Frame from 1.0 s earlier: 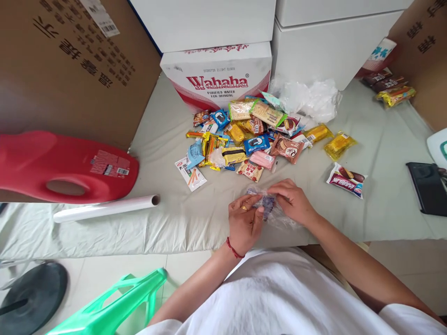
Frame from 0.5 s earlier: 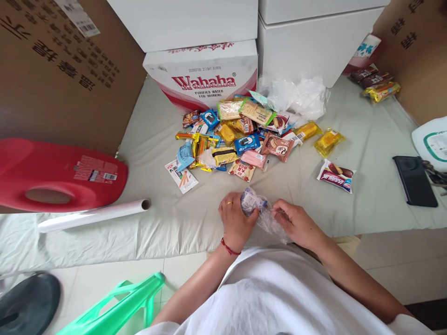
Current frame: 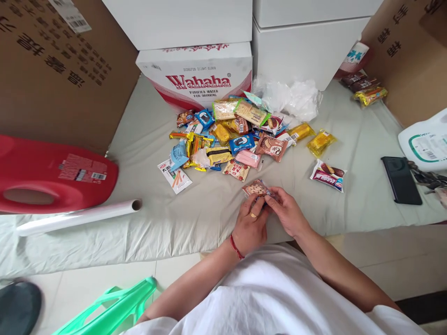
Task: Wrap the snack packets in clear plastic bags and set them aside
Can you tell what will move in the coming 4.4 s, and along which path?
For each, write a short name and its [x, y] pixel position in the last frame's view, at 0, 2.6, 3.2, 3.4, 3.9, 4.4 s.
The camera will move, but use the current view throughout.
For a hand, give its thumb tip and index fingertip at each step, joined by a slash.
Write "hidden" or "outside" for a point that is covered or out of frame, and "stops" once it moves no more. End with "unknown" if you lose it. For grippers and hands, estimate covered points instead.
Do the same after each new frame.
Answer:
plastic-wrapped bundle of brown and blue snacks: [258, 190] [341, 78] stops
clear plastic bag: hidden [302, 94] [292, 98] [255, 140] [221, 161] [231, 165]
crumpled clear plastic bag: hidden hidden [297, 84] [280, 94] [327, 62] [301, 101]
left hand: [262, 220]/[274, 210] [197, 218]/[199, 215] [206, 199]/[210, 198] [242, 169]/[233, 154] [225, 162]/[234, 163] [225, 162]/[228, 162]
right hand: [269, 192]/[266, 190] [323, 71]/[319, 79] [298, 105]/[312, 106] [260, 144]/[268, 143] [318, 68]/[321, 78] [245, 161]/[250, 161]

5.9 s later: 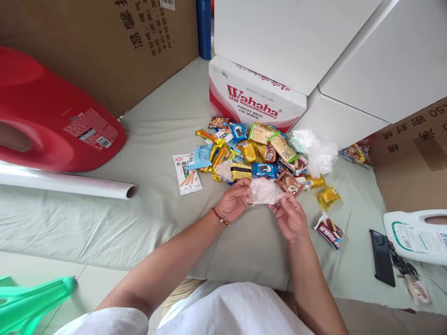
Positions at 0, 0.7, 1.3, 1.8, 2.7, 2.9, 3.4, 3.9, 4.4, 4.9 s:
clear plastic bag: [265, 192] [270, 213] [287, 212] [265, 217] [263, 227] [257, 227] [258, 229] [251, 250] [259, 243] [267, 244]
left hand: [253, 190]/[249, 188] [267, 202]/[263, 200] [271, 212]/[262, 211] [258, 206]/[251, 198] [256, 224]/[253, 226] [234, 208]/[226, 211] [246, 234]/[233, 227] [226, 214]/[222, 215] [231, 235]/[243, 228] [253, 243]/[259, 237]
right hand: [281, 196]/[280, 197] [295, 204]/[293, 210] [323, 216]/[318, 218] [309, 237]/[298, 236] [287, 252]/[274, 256] [295, 269]/[284, 272] [284, 230]/[281, 231] [302, 247]/[299, 245] [300, 227]/[293, 214] [291, 207]/[285, 204]

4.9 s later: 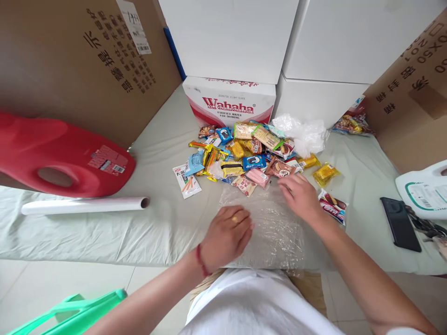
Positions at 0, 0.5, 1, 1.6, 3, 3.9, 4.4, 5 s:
clear plastic bag: [269, 228] [255, 228] stops
pink wafer packet: [257, 177] [260, 179] [268, 174] hidden [254, 227] [254, 227] hidden hidden
red-brown nut snack packet: [253, 146] [253, 146] [253, 146] [253, 146] [253, 146] [268, 156] [248, 226] [251, 221]
brown biscuit packet: [280, 168] [280, 168] [290, 168] [293, 184] stops
green-edged cracker packet: [267, 138] [267, 138] [267, 138] [267, 138] [264, 131] [251, 133] stops
left hand: [247, 225]/[253, 219] [242, 209]/[242, 193] [238, 204]/[238, 189] [238, 204]/[238, 188] [237, 203]/[238, 188] stops
right hand: [279, 188]/[275, 187] [257, 180]/[261, 170] [265, 178]/[266, 168] unknown

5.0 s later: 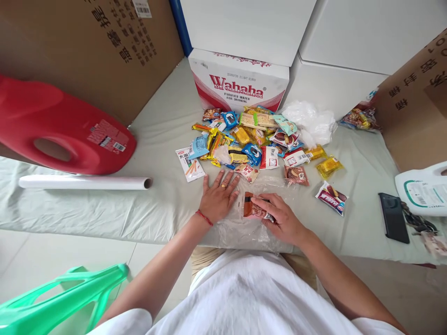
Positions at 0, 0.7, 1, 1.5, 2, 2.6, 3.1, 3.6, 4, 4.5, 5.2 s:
clear plastic bag: [257, 217] [257, 217] [257, 217] [257, 217] [257, 219] [260, 210] [255, 208] [255, 205] stops
left hand: [238, 192]/[240, 176] [236, 194]/[239, 179] [228, 197]/[232, 179] [212, 207]/[216, 192] [213, 248]/[227, 242] [217, 223]/[230, 211] [209, 209]/[237, 210] [210, 222]/[231, 214] [230, 198]/[231, 196] [207, 214]/[217, 211] [223, 213]/[229, 209]
right hand: [261, 218]/[252, 199] [256, 210]/[247, 195] [256, 214]/[247, 200] [256, 209]/[247, 202] [284, 259]/[274, 245] [295, 215]/[287, 214] [286, 195]/[282, 196] [283, 191]/[279, 195] [283, 190]/[279, 193] [283, 189]/[279, 193] [286, 188]/[281, 192]

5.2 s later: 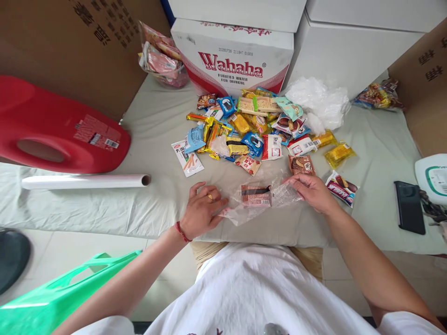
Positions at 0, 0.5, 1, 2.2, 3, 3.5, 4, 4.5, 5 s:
clear plastic bag: [257, 198] [261, 192] [258, 192] [254, 202] [262, 203] [266, 207] [251, 209] [247, 211] [269, 216]
pink wafer packet: hidden [256, 201] [253, 198] [249, 208] [256, 216] [259, 220] [246, 219] [246, 220] [262, 221]
red-brown nut snack packet: [256, 195] [256, 191] [256, 191] [252, 199] [258, 204] [261, 209] [247, 209] [247, 211] [261, 214]
left hand: [224, 208]/[231, 203] [222, 188]/[218, 204] [220, 184]/[219, 190] [216, 222]/[223, 218] [250, 203]/[254, 195] [252, 203]/[261, 196] [224, 198]/[229, 188] [233, 204]/[225, 205] [255, 205]/[258, 202]
right hand: [290, 181]/[285, 184] [294, 180]/[294, 186] [249, 180]/[248, 163] [251, 184]/[251, 186] [258, 178]/[259, 171] [259, 176]/[257, 180] [257, 213]/[241, 208] [251, 217]/[240, 213] [282, 211]/[270, 208]

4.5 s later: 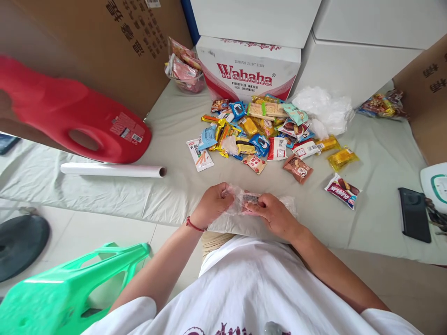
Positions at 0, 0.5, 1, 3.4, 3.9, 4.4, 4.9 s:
clear plastic bag: [251, 202] [271, 207] [271, 207] [380, 94] stops
pink wafer packet: [250, 210] [264, 213] [268, 210] [380, 96] stops
red-brown nut snack packet: [251, 202] [264, 207] [269, 205] [381, 92] stops
clear plastic bowl: [188, 77] [188, 77] [188, 77] [188, 77] [188, 77] [186, 83] [224, 106]
bunch of pink and red snack packets: [184, 64] [184, 64] [184, 64] [184, 64] [184, 64] [180, 72] [230, 98]
left hand: [239, 196]/[231, 197] [258, 200]/[262, 198] [264, 207]/[258, 200] [204, 203]/[209, 202] [174, 139]/[173, 132] [188, 97]/[190, 96] [215, 113]/[207, 116]
right hand: [254, 210]/[244, 206] [284, 205]/[273, 202] [281, 209]/[282, 214] [318, 110]/[314, 113] [259, 171]/[249, 171] unknown

